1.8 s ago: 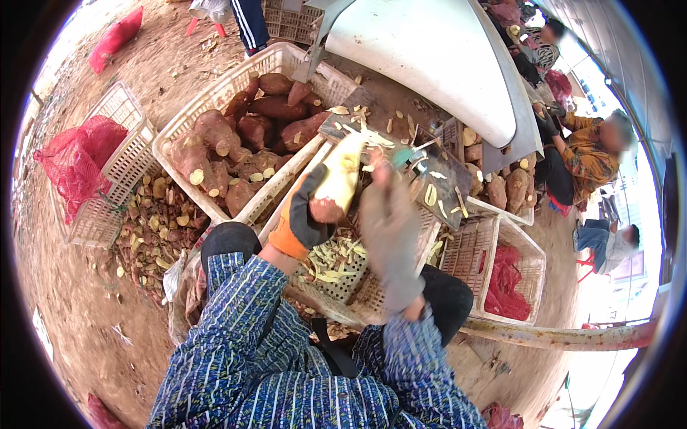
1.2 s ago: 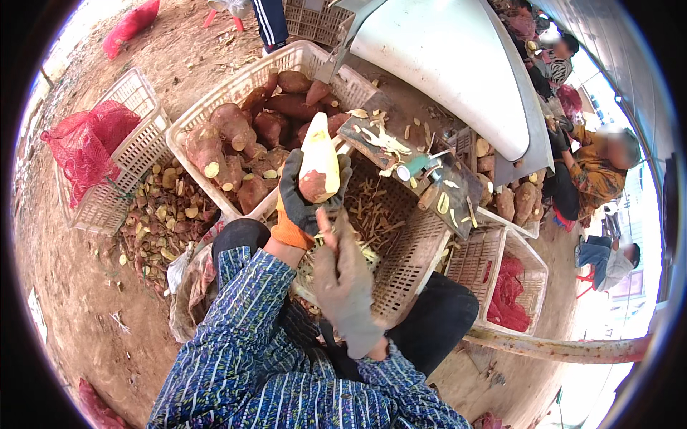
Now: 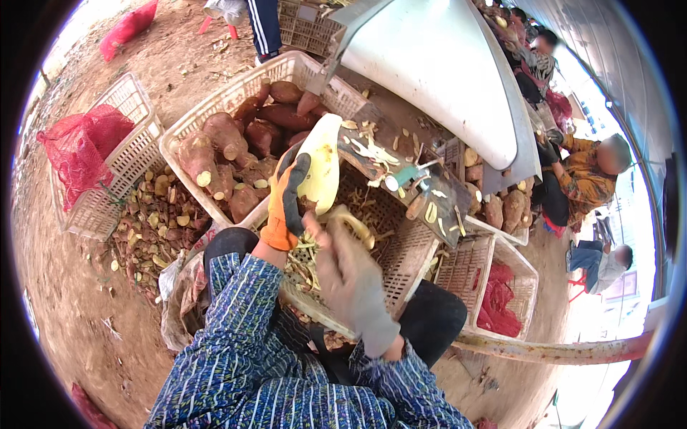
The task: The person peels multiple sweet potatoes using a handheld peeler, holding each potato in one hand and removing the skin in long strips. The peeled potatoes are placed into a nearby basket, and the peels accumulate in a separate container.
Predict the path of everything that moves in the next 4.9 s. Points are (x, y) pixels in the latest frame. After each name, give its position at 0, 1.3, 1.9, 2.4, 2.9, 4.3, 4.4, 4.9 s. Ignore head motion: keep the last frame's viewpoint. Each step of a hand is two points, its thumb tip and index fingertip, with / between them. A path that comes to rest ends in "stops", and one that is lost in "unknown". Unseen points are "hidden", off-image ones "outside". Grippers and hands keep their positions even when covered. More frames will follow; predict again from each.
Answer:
pink handheld peeler: (316, 226) (358, 189) (325, 202) (327, 221) (310, 242) (305, 254) (328, 240) (357, 251)
plump tapered sweet potato: (320, 163) (340, 168) (312, 177) (316, 180) (308, 178) (309, 176) (313, 174) (344, 216)
left hand: (305, 160)/(315, 149) (314, 161)/(320, 149) (289, 158)/(329, 149) (299, 162)/(318, 159) (302, 161)/(306, 157) (289, 158)/(316, 153) (291, 159)/(327, 150) (329, 200)/(351, 192)
right hand: (328, 241)/(344, 212) (341, 215)/(372, 184) (322, 235)/(347, 202) (324, 241)/(346, 210) (317, 252)/(335, 221) (316, 262)/(334, 232) (331, 254)/(351, 223) (356, 273)/(363, 249)

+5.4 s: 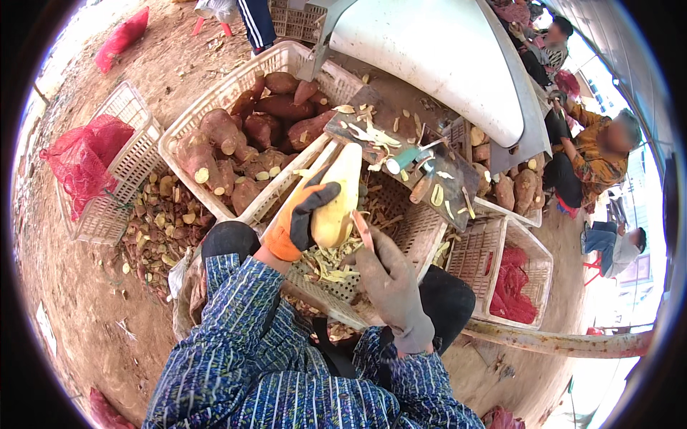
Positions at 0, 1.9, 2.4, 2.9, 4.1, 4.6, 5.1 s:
pink handheld peeler: (362, 228) (324, 235) (374, 232) (388, 235) (357, 238) (360, 239) (313, 120)
plump tapered sweet potato: (336, 197) (315, 169) (335, 189) outside stops
left hand: (332, 181)/(347, 174) (289, 149)/(321, 146) (326, 150)/(347, 144) (383, 103)/(393, 102) (264, 136)/(271, 118) (255, 152)/(258, 130) (243, 96)/(267, 93)
right hand: (363, 246)/(365, 220) (330, 255)/(340, 229) (373, 249)/(372, 235) (387, 248)/(383, 237) (359, 244)/(353, 246) (358, 251)/(359, 242) (321, 149)/(331, 127)

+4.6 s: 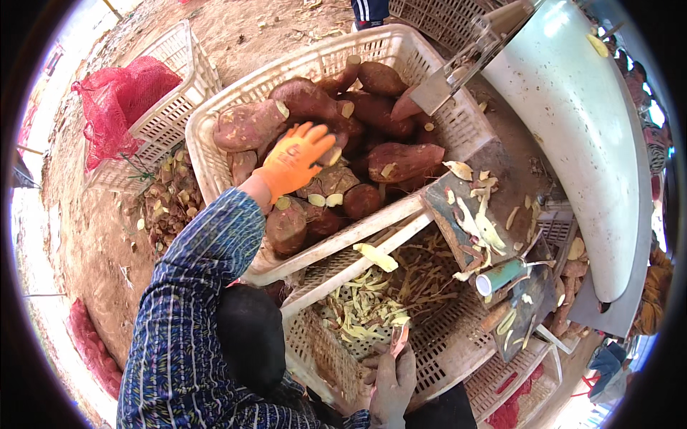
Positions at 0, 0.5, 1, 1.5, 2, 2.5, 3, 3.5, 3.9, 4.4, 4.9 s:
pink handheld peeler: (399, 339) (418, 233) (398, 373) (414, 350) (405, 328) (374, 364) (352, 388) (322, 397) (327, 398) (359, 372) (406, 345)
long curved sweet potato: (331, 150) (326, 208) (371, 280) (380, 298) (375, 292) (372, 290) (369, 280) (362, 273) (363, 273) (354, 273) (383, 289)
left hand: (315, 163)/(328, 135) (294, 117)/(347, 120) (341, 223)/(378, 184) (368, 263)/(389, 232) (370, 255)/(383, 232) (358, 242)/(385, 240) (343, 226)/(372, 231) (338, 223)/(373, 224) (332, 215)/(376, 216) (310, 220)/(368, 212) (350, 239)/(378, 220)
right hand: (391, 355)/(397, 339) (406, 299)/(441, 250) (374, 404)/(393, 374) (396, 387)/(427, 357) (390, 372)/(411, 338) (364, 384)/(388, 354) (345, 401)/(370, 379) (338, 405)/(358, 381) (337, 406)/(361, 387) (360, 389)/(381, 362) (382, 379)/(413, 349)

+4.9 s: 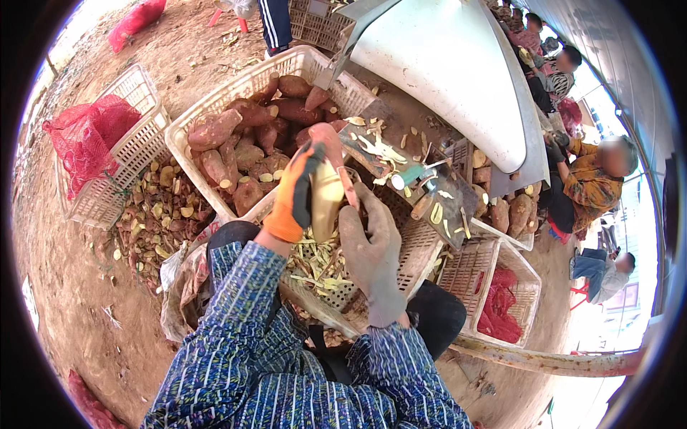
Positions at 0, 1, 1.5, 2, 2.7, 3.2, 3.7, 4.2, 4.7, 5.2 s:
pink handheld peeler: (348, 187) (308, 260) (342, 202) (343, 203) (380, 263) (394, 198) (345, 221) (325, 264) (346, 234) (359, 195)
long curved sweet potato: (326, 182) (300, 167) (316, 181) (329, 189) (353, 185) (369, 203) (346, 182) (332, 179) (329, 167) (331, 178)
left hand: (299, 151)/(311, 143) (292, 139)/(307, 141) (303, 160)/(314, 146) (313, 162)/(324, 152) (314, 157)/(340, 151) (354, 188)/(367, 195) (334, 173)/(345, 176) (324, 166)/(331, 162) (305, 151)/(328, 152) (316, 160)/(335, 160)
right hand: (345, 218)/(354, 193) (322, 265)/(331, 242) (339, 230)/(348, 210) (340, 222)/(353, 197) (379, 249)/(378, 231) (391, 213)/(392, 198) (346, 239)/(365, 213) (333, 275)/(349, 247) (340, 259)/(354, 232) (353, 224)/(369, 198)

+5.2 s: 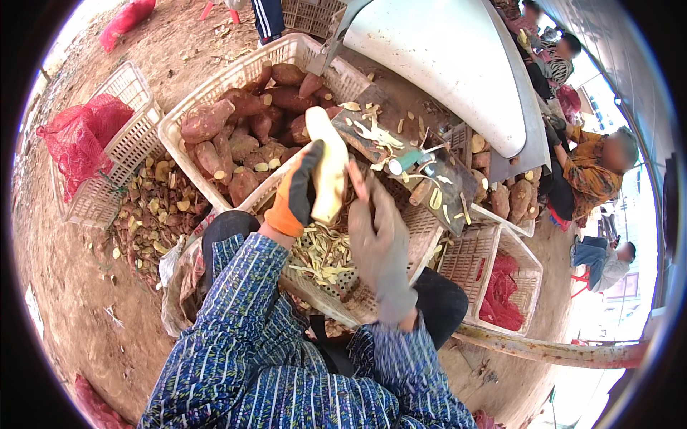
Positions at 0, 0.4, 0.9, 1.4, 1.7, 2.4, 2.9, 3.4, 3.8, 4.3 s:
pink handheld peeler: (357, 181) (349, 202) (357, 176) (340, 196) (344, 184) (322, 232) (349, 194) (330, 209) (325, 224) (328, 262)
long curved sweet potato: (328, 165) (320, 157) (334, 168) (324, 164) (316, 160) (309, 146) (325, 159) (325, 163) (317, 156) (326, 168)
left hand: (313, 147)/(333, 147) (302, 135)/(324, 138) (304, 143)/(324, 141) (310, 141)/(323, 137) (293, 135)/(319, 130) (285, 133)/(314, 123) (309, 143)/(323, 138) (301, 142)/(324, 138) (306, 140)/(331, 135) (327, 139)/(347, 142)
right hand: (352, 211)/(368, 185) (342, 226)/(352, 202) (350, 205)/(360, 183) (337, 216)/(346, 193) (339, 215)/(350, 187) (324, 243)/(331, 222) (343, 221)/(350, 197) (333, 229)/(342, 204) (333, 239)/(338, 212) (336, 275)/(333, 258)

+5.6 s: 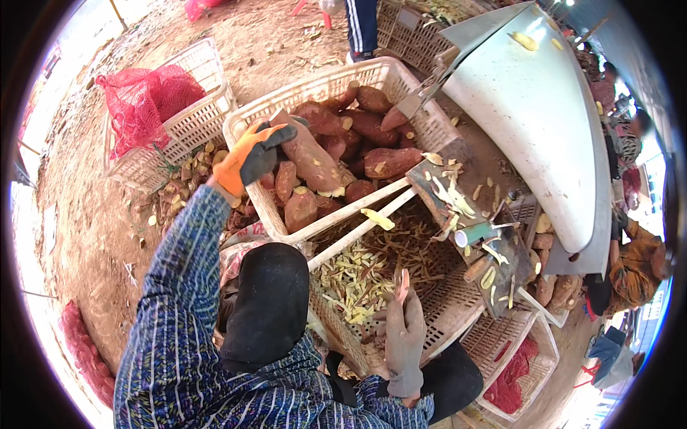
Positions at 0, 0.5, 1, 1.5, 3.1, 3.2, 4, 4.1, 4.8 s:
pink handheld peeler: (403, 285) (391, 247) (408, 234) (383, 297) (442, 228) (436, 228) (399, 288) (412, 263) (372, 299)
oblong reddish sweet potato: (307, 153) (377, 211) (389, 230) (380, 231) (403, 256) (402, 255) (392, 217) (392, 234) (392, 216)
left hand: (274, 130)/(286, 126) (355, 171)/(373, 156) (393, 211)/(395, 183) (369, 183)/(385, 189) (396, 240)/(410, 213) (400, 248)/(414, 219) (381, 178)/(407, 192) (388, 228)/(390, 207) (377, 180)/(407, 194)
right hand: (396, 299)/(398, 284) (390, 275)/(411, 247) (408, 262)/(425, 241) (381, 308)/(394, 286) (424, 267)/(433, 249) (432, 254)/(438, 238) (391, 309)/(399, 286) (409, 285)/(424, 262) (371, 325)/(379, 305)

